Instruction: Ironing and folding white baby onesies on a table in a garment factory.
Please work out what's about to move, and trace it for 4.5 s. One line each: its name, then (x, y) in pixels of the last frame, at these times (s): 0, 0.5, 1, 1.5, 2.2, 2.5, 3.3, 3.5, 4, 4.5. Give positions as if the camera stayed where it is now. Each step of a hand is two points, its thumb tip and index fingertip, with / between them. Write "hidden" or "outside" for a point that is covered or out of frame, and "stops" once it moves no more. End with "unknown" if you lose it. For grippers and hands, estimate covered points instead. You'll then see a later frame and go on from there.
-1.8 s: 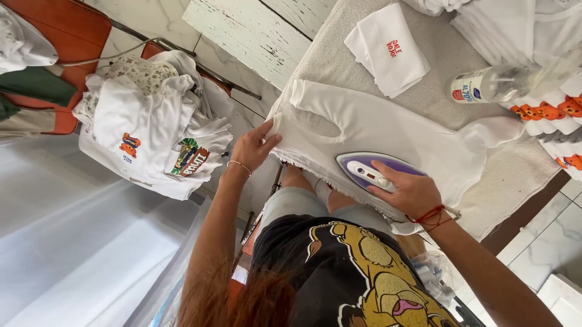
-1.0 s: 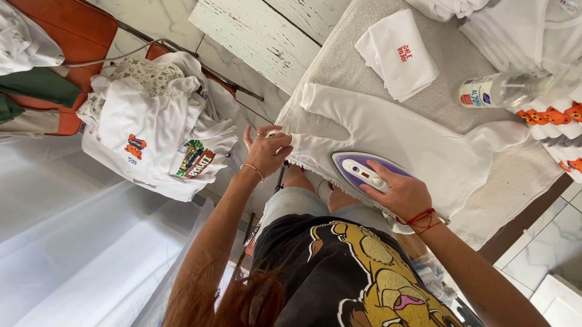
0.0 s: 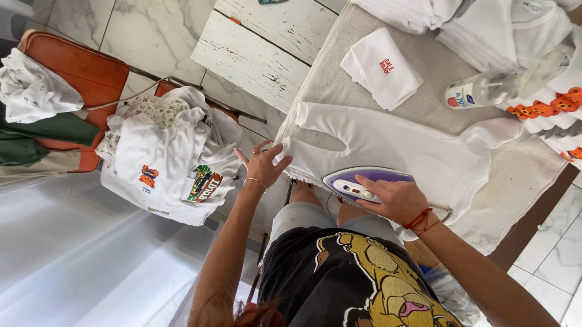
purple and white iron: (366, 185) (348, 172) (455, 178) (472, 180) (438, 146) (390, 127) (418, 141) (502, 190) outside (561, 231)
white baby onesie with bear print: (400, 154) (402, 154) (391, 162) (390, 161) (385, 162) (392, 170) (373, 165) (392, 161) (404, 164) (396, 163)
left hand: (290, 159)/(284, 149) (280, 162)/(285, 156) (283, 160)/(283, 148) (285, 153)/(283, 140) (303, 108)/(298, 112) (318, 122)/(307, 125) (300, 122)/(294, 108) (301, 121)/(295, 108) (327, 184)/(328, 178) (332, 175)/(323, 170)
right hand: (361, 201)/(356, 178) (337, 189)/(339, 163) (447, 176)/(463, 165) (463, 172)/(481, 166) (431, 155)/(438, 132) (383, 140)/(384, 117) (404, 151)/(414, 130) (487, 186)/(506, 179) (551, 224)/outside (500, 240)/(534, 252)

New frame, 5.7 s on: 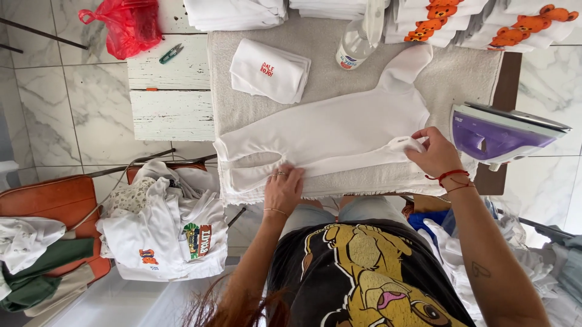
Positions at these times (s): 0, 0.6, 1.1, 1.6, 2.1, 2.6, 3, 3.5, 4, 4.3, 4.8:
white baby onesie with bear print: (332, 134) (326, 137) (327, 137) (334, 140) (326, 140) (325, 147) (319, 150) (319, 153) (315, 152) stops
left hand: (299, 178)/(297, 174) (360, 141)/(353, 140) (347, 159)/(333, 151) (315, 151)/(314, 129) (242, 140)/(245, 147) (235, 149)/(243, 149) (394, 171)/(382, 110) (360, 129)/(349, 128) (357, 131)/(353, 133) (343, 129)/(340, 132) (355, 141)/(342, 123)
right hand: (408, 155)/(415, 140) (411, 146)/(412, 137) (407, 155)/(402, 148) (403, 131)/(400, 123) (413, 110)/(425, 101) (418, 129)/(409, 123) (398, 131)/(388, 129) (388, 117)/(391, 118) (382, 113)/(391, 115) (392, 115)/(392, 116) (391, 115)/(392, 116)

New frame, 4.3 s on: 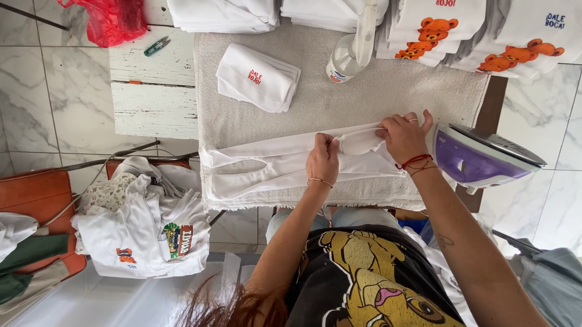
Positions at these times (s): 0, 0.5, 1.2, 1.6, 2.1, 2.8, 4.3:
white baby onesie with bear print: (305, 161) (303, 163) (306, 163) (308, 163) (308, 160) (334, 156) (390, 146)
left hand: (334, 142)/(331, 144) (346, 153)/(334, 133) (357, 157)/(370, 136) (270, 178)/(272, 160) (216, 191)/(212, 199) (342, 202)/(343, 184) (401, 122)/(384, 119)
right hand: (384, 129)/(384, 129) (383, 129)/(384, 129) (365, 128)/(371, 122) (336, 138)/(332, 122) (209, 164)/(202, 158) (349, 146)/(341, 153) (417, 143)/(429, 137)

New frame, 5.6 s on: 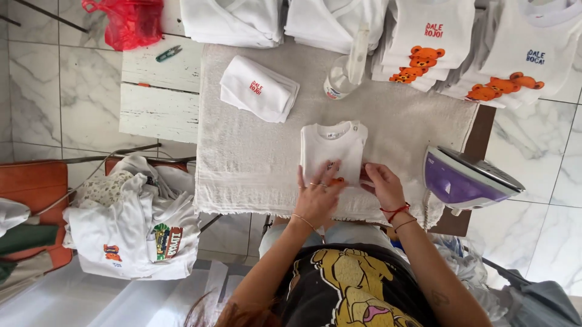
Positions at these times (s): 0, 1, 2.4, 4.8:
white baby onesie with bear print: (332, 156) (386, 127) (428, 11) (428, 11)
white baby onesie with bear print: (111, 236) (111, 236) (111, 236) (361, 133)
left hand: (335, 199)/(346, 184) (375, 135)/(350, 117) (233, 215)/(234, 202) (228, 182)/(230, 184)
right hand: (366, 163)/(363, 164) (400, 101)/(401, 105) (380, 59)/(379, 41) (475, 168)/(471, 156)

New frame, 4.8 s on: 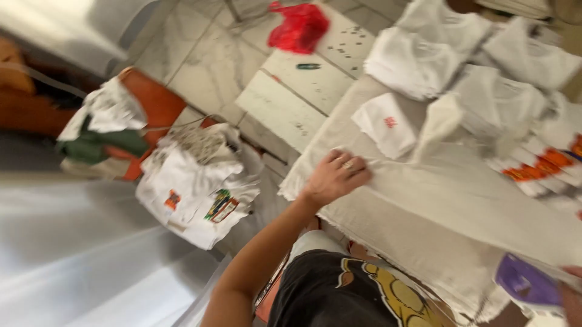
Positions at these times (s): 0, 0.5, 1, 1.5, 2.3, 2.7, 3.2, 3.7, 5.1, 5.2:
purple and white iron: (527, 282) (527, 282) (539, 271) (430, 187) (426, 212) (406, 230) (393, 220) (338, 201) (434, 224) (416, 239)
white baby onesie with bear print: (464, 195) (408, 208) (410, 206) (387, 202) (396, 192) (410, 189) (408, 188) (413, 197) (405, 197) (405, 198)
left hand: (370, 171)/(367, 174) (322, 197)/(334, 195) (402, 164)/(393, 155) (340, 135)/(329, 138) (313, 181)/(299, 178) (314, 179)/(305, 180) (321, 189)/(319, 179) (305, 177)/(303, 172) (330, 150)/(319, 148) (329, 150)/(318, 149)
right hand: (552, 284)/(553, 270) (500, 304)/(498, 324) (530, 288)/(542, 293) (426, 186)/(450, 190) (418, 217)/(443, 218) (406, 245)/(422, 236) (389, 230)/(408, 226) (332, 210)/(351, 205) (419, 225)/(443, 229) (412, 250)/(432, 247)

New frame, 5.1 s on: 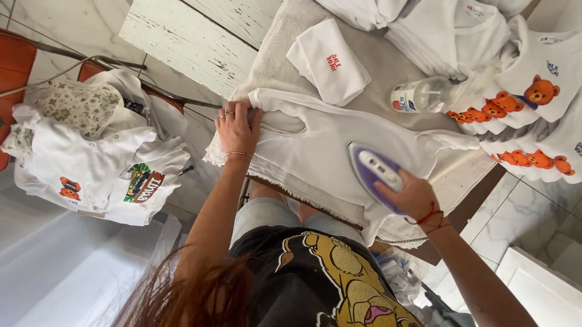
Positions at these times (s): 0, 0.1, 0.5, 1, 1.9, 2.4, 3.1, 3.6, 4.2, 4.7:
purple and white iron: (379, 177) (363, 196) (388, 181) (353, 147) (307, 125) (335, 133) (472, 215) (473, 220) stops
white baby onesie with bear print: (350, 150) (352, 151) (347, 155) (334, 164) (363, 167) (333, 161) (355, 157) (350, 156) (354, 160) (358, 147)
left hand: (261, 111)/(246, 110) (260, 111)/(247, 110) (259, 112)/(245, 113) (261, 97)/(253, 99) (247, 89)/(247, 86) (245, 91)/(246, 76) (265, 165)/(261, 165) (263, 158)/(264, 158) (264, 157)/(265, 158) (275, 144)/(263, 143)
right hand: (365, 186)/(388, 186) (359, 214)/(378, 208) (383, 177)/(396, 189) (350, 154)/(375, 155) (298, 121)/(322, 120) (329, 137)/(353, 139) (473, 229)/(474, 232) (437, 220)/(461, 221) (385, 232)/(396, 244) (404, 197)/(416, 206)

